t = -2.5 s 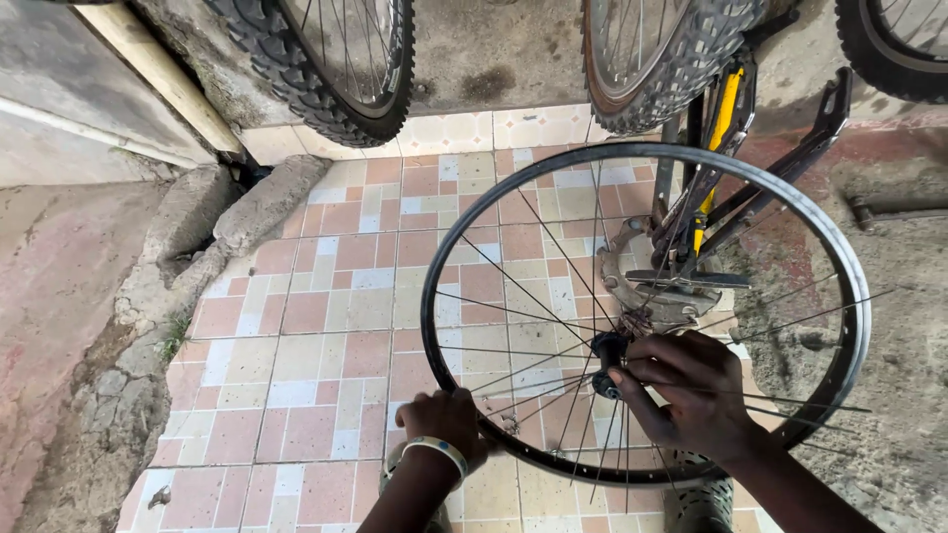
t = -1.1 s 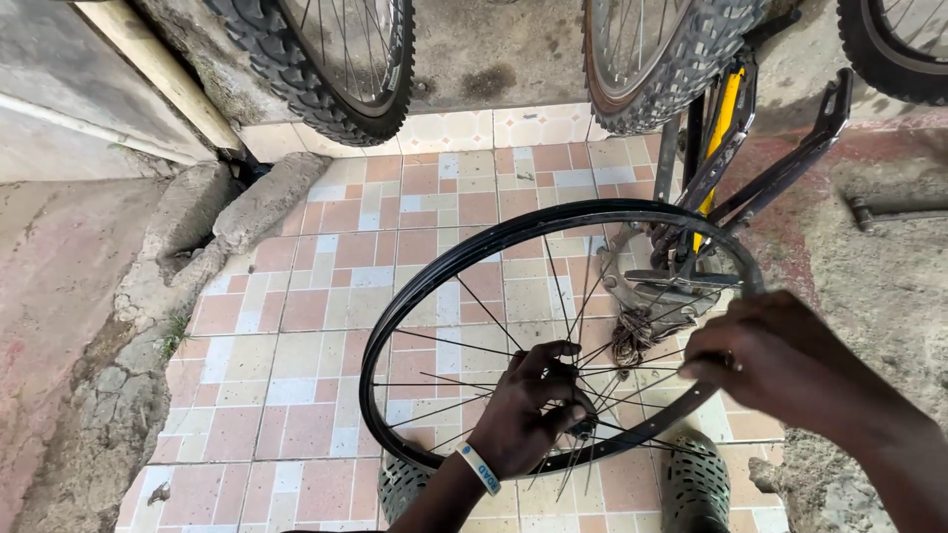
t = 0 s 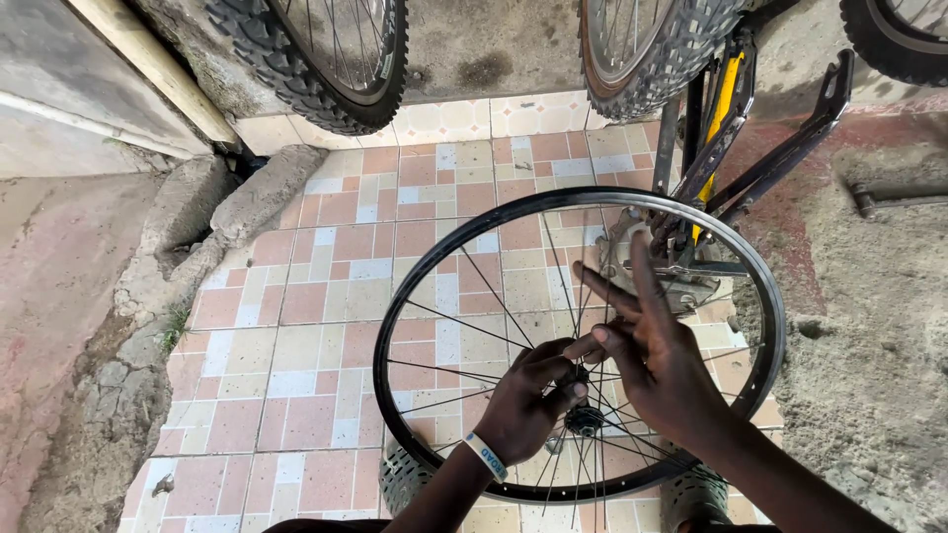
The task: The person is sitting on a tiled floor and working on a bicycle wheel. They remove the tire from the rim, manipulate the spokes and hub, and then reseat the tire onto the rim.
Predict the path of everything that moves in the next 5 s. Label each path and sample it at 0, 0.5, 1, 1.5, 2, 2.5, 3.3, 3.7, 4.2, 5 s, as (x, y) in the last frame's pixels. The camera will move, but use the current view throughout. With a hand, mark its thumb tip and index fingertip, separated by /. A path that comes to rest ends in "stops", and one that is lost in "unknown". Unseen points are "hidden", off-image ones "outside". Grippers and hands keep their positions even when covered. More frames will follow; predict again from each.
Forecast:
black spoked bicycle wheel without tire: (578, 348) (564, 354) (554, 349) (507, 337) (573, 396) (558, 424) (569, 449) stops
left hand: (583, 387)/(580, 382) (591, 393)/(574, 404) (552, 337)/(558, 369) (499, 301)/(510, 335) (563, 381)/(562, 393) (557, 396)/(535, 397) (478, 341)/(457, 341) (481, 347)/(485, 349) (504, 352)/(491, 348) (511, 364)/(491, 352)
right hand: (601, 331)/(644, 237) (575, 344)/(574, 303) (625, 316)/(655, 300) (585, 387)/(586, 388) (545, 360)/(543, 368) (548, 368)/(555, 383) (546, 399)/(559, 414) (533, 408)/(551, 423) stops

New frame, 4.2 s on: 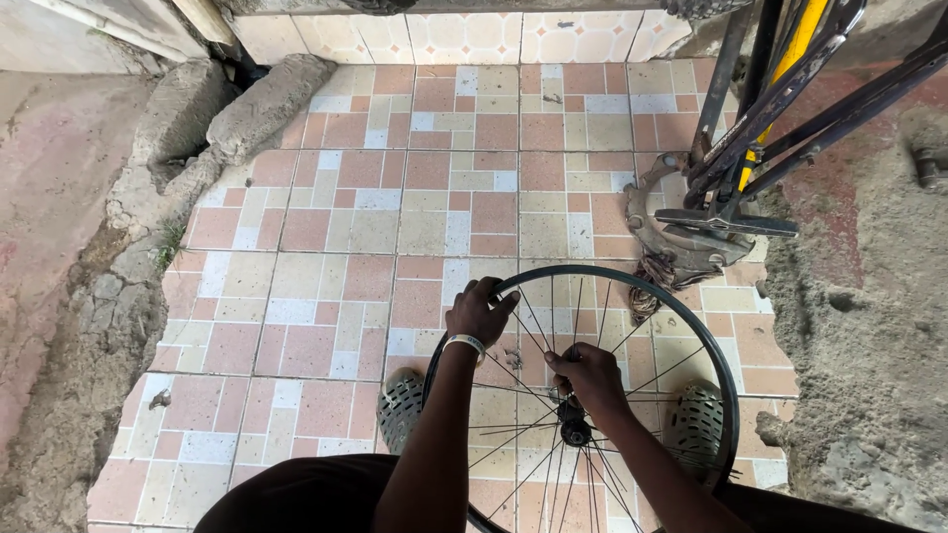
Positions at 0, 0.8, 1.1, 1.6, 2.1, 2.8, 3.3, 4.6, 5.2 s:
black spoked bicycle wheel without tire: (579, 407) (580, 407) (578, 407) (580, 405) (577, 409) (578, 408) (580, 406) (567, 408) (561, 375)
left hand: (518, 294)/(503, 290) (526, 307)/(504, 294) (526, 310)/(504, 295) (506, 302)/(505, 288) (489, 288)/(500, 288) (490, 287)/(502, 289) (494, 281)/(505, 285) (518, 279)/(510, 282) (534, 257)/(520, 265)
right hand: (551, 352)/(555, 369) (551, 351)/(556, 370) (550, 351)/(555, 369) (553, 351)/(556, 367) (576, 347)/(577, 364) (557, 352)/(561, 365) (550, 350)/(556, 363) (554, 354)/(557, 365) (579, 334)/(581, 349)

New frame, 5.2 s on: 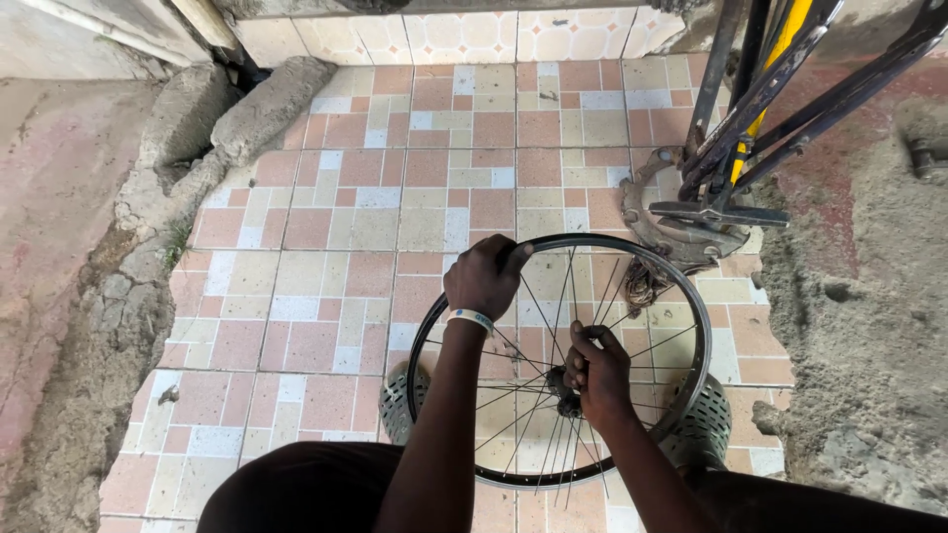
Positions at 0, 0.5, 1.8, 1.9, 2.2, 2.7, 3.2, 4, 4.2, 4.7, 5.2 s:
black spoked bicycle wheel without tire: (558, 363) (553, 323) (575, 393) (581, 401) (545, 359) (422, 286) (434, 290) (451, 292) (455, 293) (520, 308) (575, 352)
left hand: (530, 247)/(516, 256) (553, 245)/(540, 224) (563, 372)/(571, 365) (557, 367)/(569, 372) (522, 322)/(531, 327) (429, 257)/(431, 269) (444, 261)/(436, 285) (447, 263)/(448, 287) (451, 268)/(455, 290) (525, 305)/(530, 318) (548, 342)/(568, 357)
right hand: (576, 323)/(578, 338) (581, 320)/(579, 324) (553, 318)/(578, 333) (546, 324)/(570, 335) (629, 254)/(644, 225) (559, 356)/(563, 350) (527, 350)/(523, 352) (529, 351)/(530, 355) (581, 310)/(576, 303) (560, 151)/(573, 159) (603, 198)/(602, 213)

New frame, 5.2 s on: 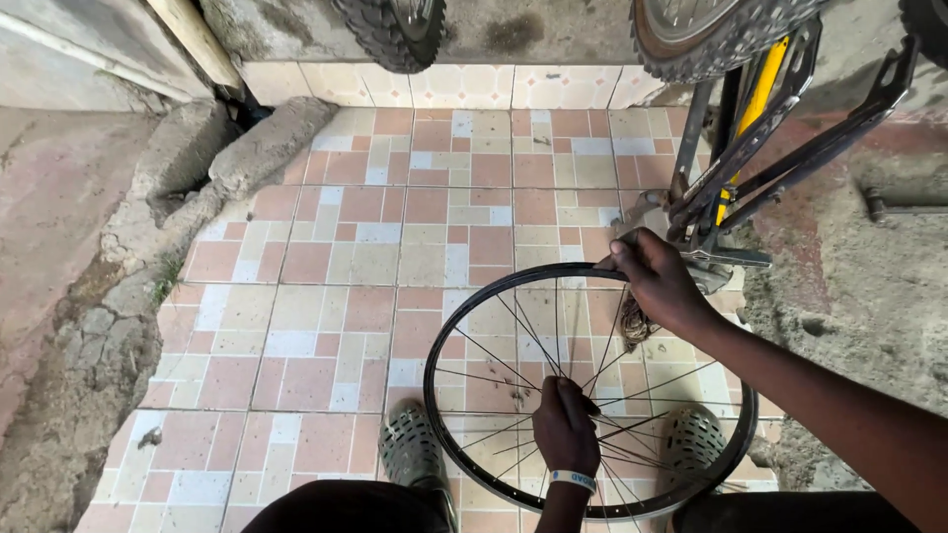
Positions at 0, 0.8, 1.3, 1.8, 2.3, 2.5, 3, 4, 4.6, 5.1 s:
black spoked bicycle wheel without tire: (590, 392) (590, 399) (589, 398) (586, 398) (590, 403) (587, 411) (590, 421) (587, 420) (594, 423) (595, 424)
small silver spoke nipple: hidden hidden hidden hidden hidden hidden (627, 357) (623, 347) (622, 381) hidden
left hand: (561, 382)/(580, 397) (571, 372)/(584, 365) (572, 368)/(587, 364) (587, 358)/(565, 348) (596, 370)/(569, 340) (594, 354)/(572, 331) (584, 387)/(581, 409) (588, 380)/(586, 415) (606, 400)/(609, 421) (608, 402)/(614, 420)
right hand: (613, 246)/(611, 260) (661, 274)/(646, 269) (656, 264)/(649, 277) (641, 264)/(638, 275) (632, 302)/(630, 299) (625, 327)/(619, 322) (633, 359)/(618, 354) (628, 348)/(620, 345) (636, 371)/(615, 380) (633, 386)/(619, 388)

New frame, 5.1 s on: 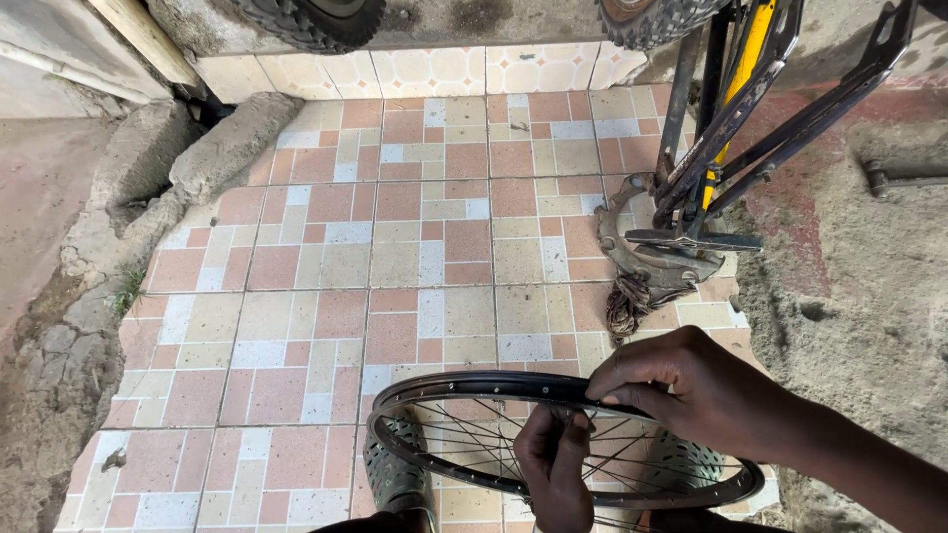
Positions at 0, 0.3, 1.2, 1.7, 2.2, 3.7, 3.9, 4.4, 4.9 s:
left hand: (580, 414)/(589, 433) (592, 388)/(595, 393) (587, 379)/(587, 372) (590, 379)/(589, 378) (599, 381)/(599, 378) (604, 379)/(613, 399) (616, 380)/(601, 391) (619, 380)/(605, 389) (617, 380)/(605, 384)
right hand: (603, 398)/(588, 400) (611, 367)/(593, 370) (611, 358)/(593, 361) (619, 360)/(594, 360) (631, 363)/(607, 361) (646, 379)/(609, 370) (653, 382)/(605, 369) (658, 374)/(601, 360) (666, 373)/(604, 366)

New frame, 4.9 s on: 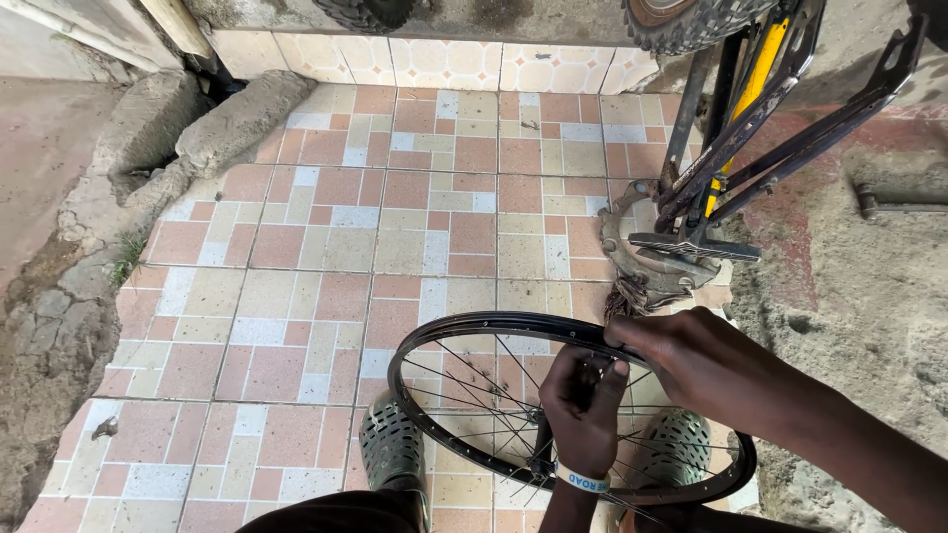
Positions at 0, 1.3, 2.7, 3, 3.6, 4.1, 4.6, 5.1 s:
left hand: (623, 361)/(610, 365) (622, 357)/(608, 365) (613, 355)/(616, 368) (615, 356)/(611, 366) (615, 354)/(621, 357) (617, 355)/(627, 371) (604, 360)/(612, 362) (608, 355)/(615, 360)
right hand: (668, 359)/(609, 349) (675, 361)/(614, 346) (667, 354)/(605, 330) (682, 357)/(600, 321) (656, 351)/(610, 339) (676, 360)/(610, 314) (659, 355)/(613, 344) (660, 348)/(625, 350)

